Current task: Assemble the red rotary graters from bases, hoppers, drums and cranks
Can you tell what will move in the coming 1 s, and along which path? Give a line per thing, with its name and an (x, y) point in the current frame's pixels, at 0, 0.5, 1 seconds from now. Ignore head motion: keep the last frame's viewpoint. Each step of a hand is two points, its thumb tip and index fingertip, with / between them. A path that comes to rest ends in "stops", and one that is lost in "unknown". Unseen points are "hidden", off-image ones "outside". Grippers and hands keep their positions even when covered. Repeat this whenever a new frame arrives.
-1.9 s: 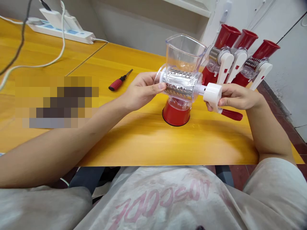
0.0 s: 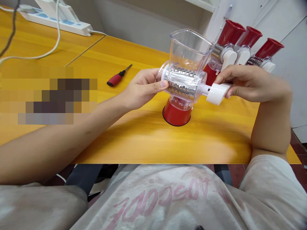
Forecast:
left hand: (171, 84)/(177, 84) (173, 90)/(179, 91) (174, 91)/(181, 91)
right hand: (222, 93)/(212, 88) (220, 101)/(209, 106) (219, 101)/(212, 109)

